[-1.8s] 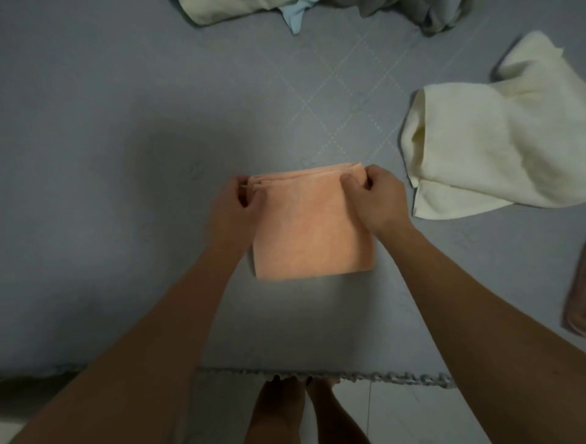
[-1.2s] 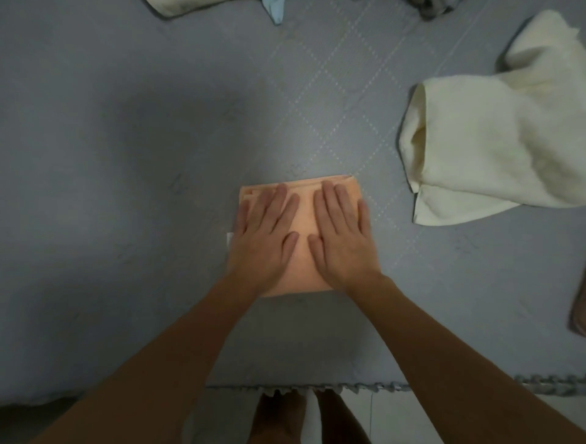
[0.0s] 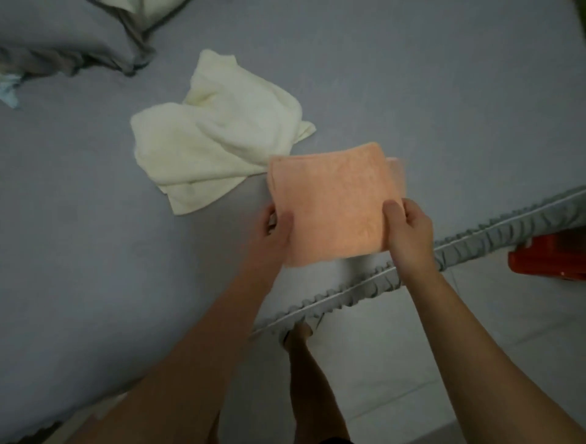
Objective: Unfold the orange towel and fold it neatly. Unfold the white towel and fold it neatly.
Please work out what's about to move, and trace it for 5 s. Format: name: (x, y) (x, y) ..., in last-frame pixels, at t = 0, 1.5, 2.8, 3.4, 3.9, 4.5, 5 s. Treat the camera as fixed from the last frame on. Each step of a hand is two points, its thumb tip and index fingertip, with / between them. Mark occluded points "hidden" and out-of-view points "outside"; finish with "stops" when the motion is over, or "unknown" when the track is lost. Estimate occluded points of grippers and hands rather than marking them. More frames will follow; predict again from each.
orange towel: (334, 203) (366, 206) (353, 202) stops
white towel: (220, 133) (220, 133) (80, 213) (155, 222) (155, 240) (16, 159) (133, 237)
left hand: (288, 209)/(286, 204) (308, 193)/(299, 166) outside (108, 257)/(102, 251) (69, 229)/(78, 233) outside (19, 352)/(21, 354)
right hand: (389, 202)/(382, 216) (366, 202)/(374, 171) outside (154, 237)/(170, 235) (174, 235)/(190, 220) (25, 29)/outside (233, 244)/(230, 237)

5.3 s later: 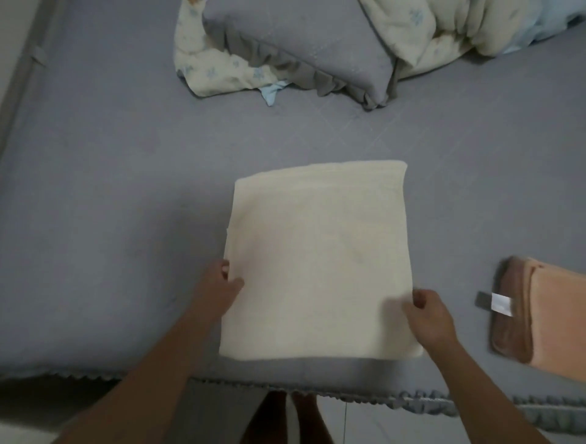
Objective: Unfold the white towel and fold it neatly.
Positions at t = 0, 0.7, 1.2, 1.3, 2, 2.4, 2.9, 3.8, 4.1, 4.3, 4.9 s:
white towel: (319, 264) (316, 260) (316, 278) (317, 276) (318, 285) (316, 282) (315, 238) (318, 293) (316, 300) (315, 275) (315, 270)
left hand: (239, 282)/(231, 266) (228, 214)/(219, 188) (246, 238)/(249, 233) (241, 258)/(249, 257) (242, 237)/(240, 224) (240, 229)/(240, 226) (243, 162)/(227, 161) (179, 367)/(162, 380) (176, 274)/(178, 283) (217, 224)/(220, 234) (231, 185)/(230, 183)
right hand: (406, 306)/(407, 302) (392, 181)/(395, 173) (384, 235)/(385, 233) (385, 249)/(379, 243) (386, 233)/(386, 229) (389, 219)/(390, 219) (403, 174)/(408, 175) (438, 304)/(448, 321) (429, 279)/(442, 291) (401, 224)/(404, 227) (397, 218)/(391, 215)

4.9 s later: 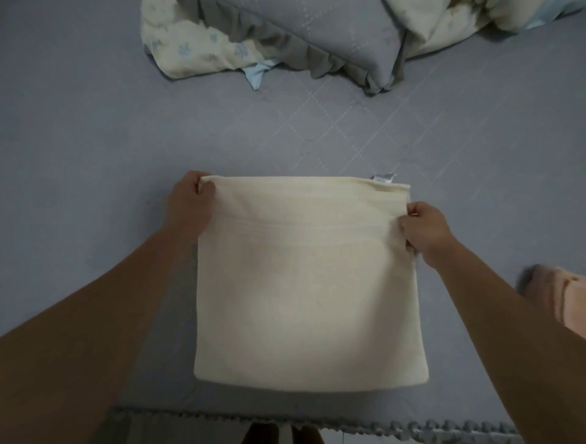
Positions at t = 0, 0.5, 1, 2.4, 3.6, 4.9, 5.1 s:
white towel: (309, 284) (311, 281) (310, 276) (311, 272) (310, 284) (305, 269) (306, 268)
left hand: (209, 184)/(209, 181) (221, 188)/(220, 188) (233, 167)/(228, 173) (256, 238)/(240, 205) (208, 372)/(218, 359) (204, 238)/(189, 224) (285, 261)/(282, 230)
right hand: (405, 221)/(398, 218) (401, 200)/(400, 202) (402, 180)/(402, 181) (358, 245)/(380, 209) (417, 390)/(412, 373) (388, 221)/(397, 199) (287, 269)/(283, 232)

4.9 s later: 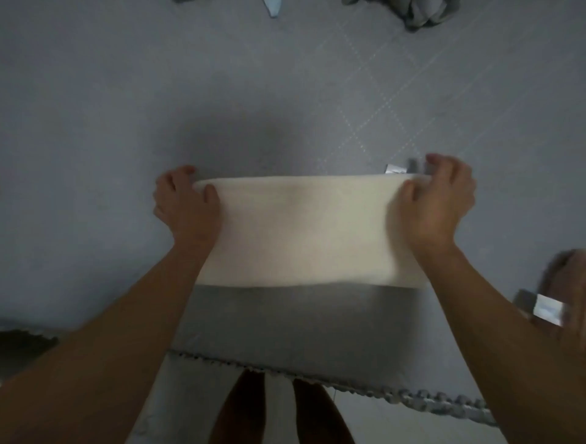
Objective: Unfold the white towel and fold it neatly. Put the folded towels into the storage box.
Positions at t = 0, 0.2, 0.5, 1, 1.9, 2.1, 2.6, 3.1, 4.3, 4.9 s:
white towel: (311, 231) (312, 229) (313, 231) (300, 241) (285, 272) (284, 285) (313, 235) (324, 201) (462, 321) outside
left hand: (206, 188)/(191, 172) (291, 220)/(290, 186) (268, 220)/(265, 185) (232, 235)/(228, 227) (213, 335)/(200, 294) (209, 345)/(219, 328) (246, 273)/(249, 253) (288, 147)/(281, 132) (423, 311)/(421, 293) outside
right hand: (410, 186)/(425, 161) (292, 229)/(291, 189) (397, 220)/(424, 185) (368, 240)/(374, 242) (296, 369)/(306, 362) (314, 390)/(332, 363) (352, 326)/(352, 291) (376, 164)/(389, 168) (555, 343)/(548, 330) outside

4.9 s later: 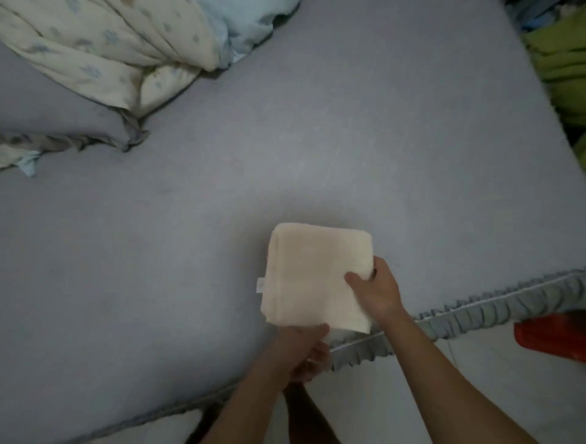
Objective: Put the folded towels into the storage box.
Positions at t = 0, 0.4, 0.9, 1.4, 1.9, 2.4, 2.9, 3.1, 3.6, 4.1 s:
orange towel: hidden hidden hidden (322, 296) outside outside outside outside outside outside
white towel: (317, 277) (316, 274) (319, 274) (322, 276) outside hidden outside outside outside outside
left hand: (329, 328)/(326, 353) (294, 269)/(271, 273) (300, 288)/(271, 278) (298, 285)/(299, 284) outside unknown
right hand: (347, 274)/(363, 260) (346, 264)/(353, 259) (350, 260)/(357, 258) (355, 271)/(342, 283) outside unknown

